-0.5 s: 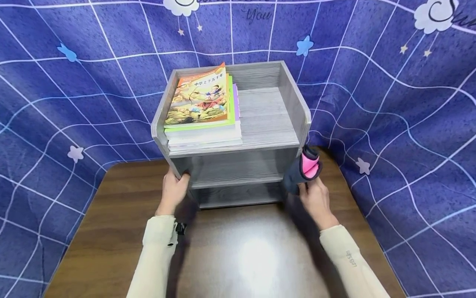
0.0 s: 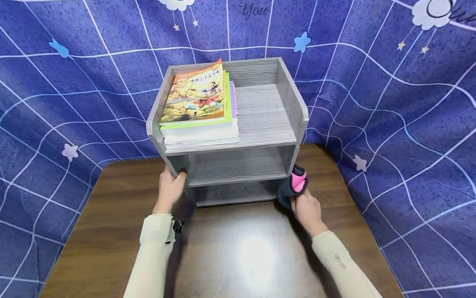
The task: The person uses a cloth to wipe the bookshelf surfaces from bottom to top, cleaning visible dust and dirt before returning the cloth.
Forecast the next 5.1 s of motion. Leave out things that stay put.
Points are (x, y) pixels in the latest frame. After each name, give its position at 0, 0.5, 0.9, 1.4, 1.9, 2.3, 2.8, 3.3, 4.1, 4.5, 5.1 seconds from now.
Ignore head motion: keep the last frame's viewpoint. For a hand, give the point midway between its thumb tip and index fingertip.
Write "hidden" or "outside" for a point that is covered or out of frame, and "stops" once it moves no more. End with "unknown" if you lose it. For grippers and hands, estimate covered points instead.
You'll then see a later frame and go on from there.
gray and pink cloth: (292, 187) (288, 198) (288, 201) (264, 220) (261, 242) (262, 242) (262, 243) (259, 237) (262, 236) (262, 236) (268, 233)
left hand: (176, 169) (176, 169) (177, 167) (177, 167) (177, 167) (177, 167) (181, 187) (181, 188) (180, 187) (204, 203) (262, 242)
right hand: (289, 197) (287, 206) (288, 208) (269, 217) (263, 221) (245, 245) (243, 239) (248, 222) (259, 217) (264, 216) (294, 132)

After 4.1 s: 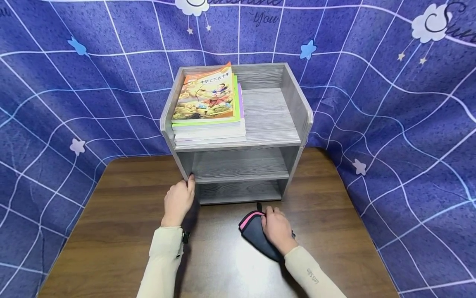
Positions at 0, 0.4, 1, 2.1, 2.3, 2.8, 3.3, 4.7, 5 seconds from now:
gray and pink cloth: (263, 235) (263, 235) (269, 232) (130, 53) (148, 32) (185, 66) (183, 70) (167, 111) (166, 120)
left hand: (186, 184) (208, 200) (263, 240) (121, 45) (133, 43) (174, 66) (174, 72) (153, 115) (148, 127)
right hand: (261, 216) (266, 215) (298, 134) (291, 124) stops

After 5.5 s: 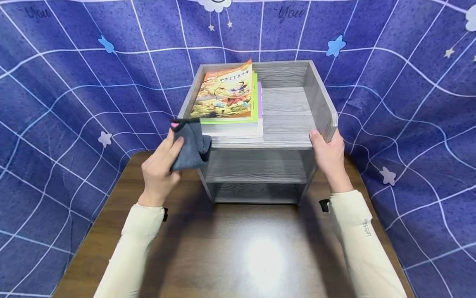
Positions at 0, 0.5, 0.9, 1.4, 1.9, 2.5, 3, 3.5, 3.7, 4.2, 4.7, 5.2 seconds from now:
gray and pink cloth: (190, 145) (200, 176) (203, 193) (204, 204) (207, 212) (210, 212) (280, 199) (303, 169) (305, 167) (302, 166) (259, 167) (223, 167)
left hand: (172, 149) (184, 180) (194, 196) (200, 207) (205, 215) (208, 214) (272, 195) (294, 164) (296, 160) (292, 159) (251, 155) (212, 153)
right hand: (311, 127) (311, 127) (311, 127) (310, 128) (313, 123) (312, 97) stops

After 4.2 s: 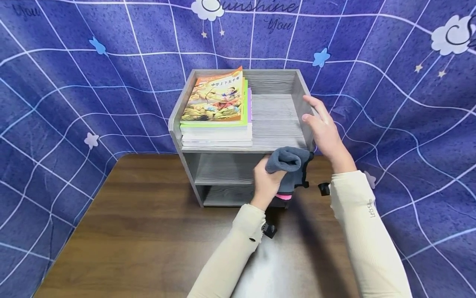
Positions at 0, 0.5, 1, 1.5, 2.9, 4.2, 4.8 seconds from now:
gray and pink cloth: (289, 170) (248, 170) (213, 170) (204, 173) (289, 201) (216, 201) (232, 214)
left hand: (279, 163) (240, 158) (202, 156) (199, 165) (280, 192) (205, 192) (228, 208)

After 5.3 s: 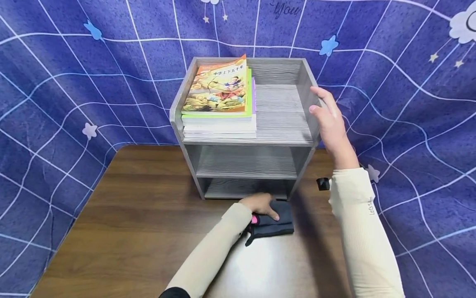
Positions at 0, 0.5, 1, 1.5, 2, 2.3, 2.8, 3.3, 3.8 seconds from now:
gray and pink cloth: (271, 219) (269, 216) (267, 214) (250, 210) (216, 208) (204, 210) (212, 214) (229, 222) hidden
left hand: (271, 214) (285, 218) (280, 212) (259, 212) (223, 209) (211, 211) (211, 213) (233, 223) unknown

